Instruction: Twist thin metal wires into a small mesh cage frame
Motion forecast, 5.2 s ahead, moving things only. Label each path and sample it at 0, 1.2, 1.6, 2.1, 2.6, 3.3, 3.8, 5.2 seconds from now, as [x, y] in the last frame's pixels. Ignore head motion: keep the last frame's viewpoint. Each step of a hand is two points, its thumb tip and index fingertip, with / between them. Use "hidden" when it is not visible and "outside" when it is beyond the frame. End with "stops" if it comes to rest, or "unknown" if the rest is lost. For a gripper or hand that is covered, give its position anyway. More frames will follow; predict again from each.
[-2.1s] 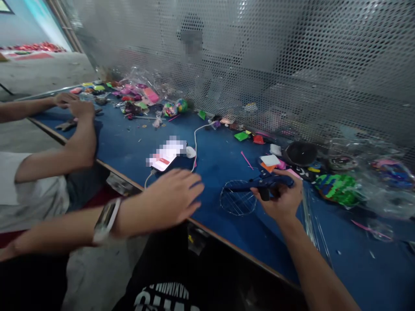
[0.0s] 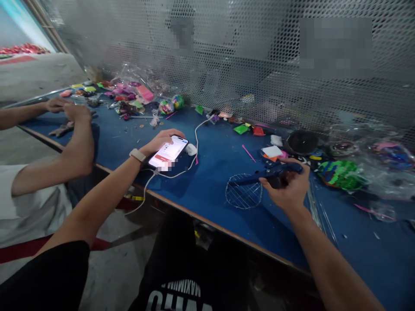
left hand: [173, 145]/[183, 138] [174, 143]/[182, 141] [173, 148]/[182, 132] [172, 147]/[183, 132] [172, 147]/[182, 133] [166, 144]/[168, 132] [174, 153]/[174, 134] [168, 150]/[169, 130]

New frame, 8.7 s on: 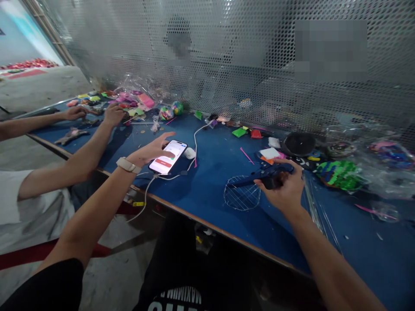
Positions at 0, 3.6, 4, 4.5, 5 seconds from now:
dark blue pliers: [262, 176] [245, 180] stops
left hand: [175, 158]/[176, 134] [172, 154]/[177, 136] [168, 154]/[175, 136] [168, 163]/[172, 135] [167, 163]/[171, 136]
right hand: [250, 177]/[271, 162] [266, 157]/[271, 149] [253, 164]/[255, 160] stops

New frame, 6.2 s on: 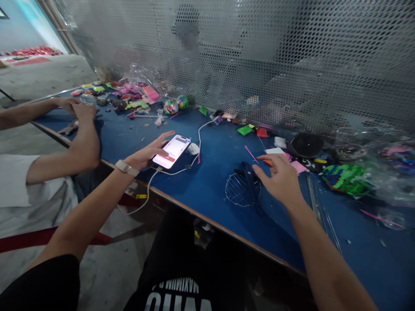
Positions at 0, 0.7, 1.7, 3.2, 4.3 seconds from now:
left hand: [170, 157]/[175, 132] [172, 158]/[173, 131] [171, 156]/[173, 132] [172, 152]/[177, 130] [173, 149]/[177, 130]
right hand: [255, 165]/[256, 160] [254, 166]/[256, 161] [254, 165]/[256, 161] [245, 171]/[250, 165] [245, 171]/[249, 165]

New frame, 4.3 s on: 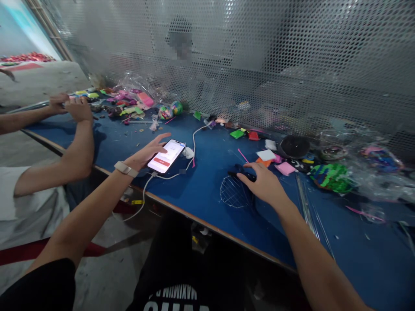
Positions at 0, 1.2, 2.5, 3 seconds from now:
dark blue pliers: [246, 176] [247, 176] [252, 178] [280, 168]
left hand: [168, 153]/[171, 135] [170, 142]/[170, 134] [179, 156]/[175, 139] [279, 196]/[268, 159]
right hand: [238, 173]/[242, 167] [239, 173]/[242, 167] [243, 173]/[244, 163] [278, 161]/[279, 151]

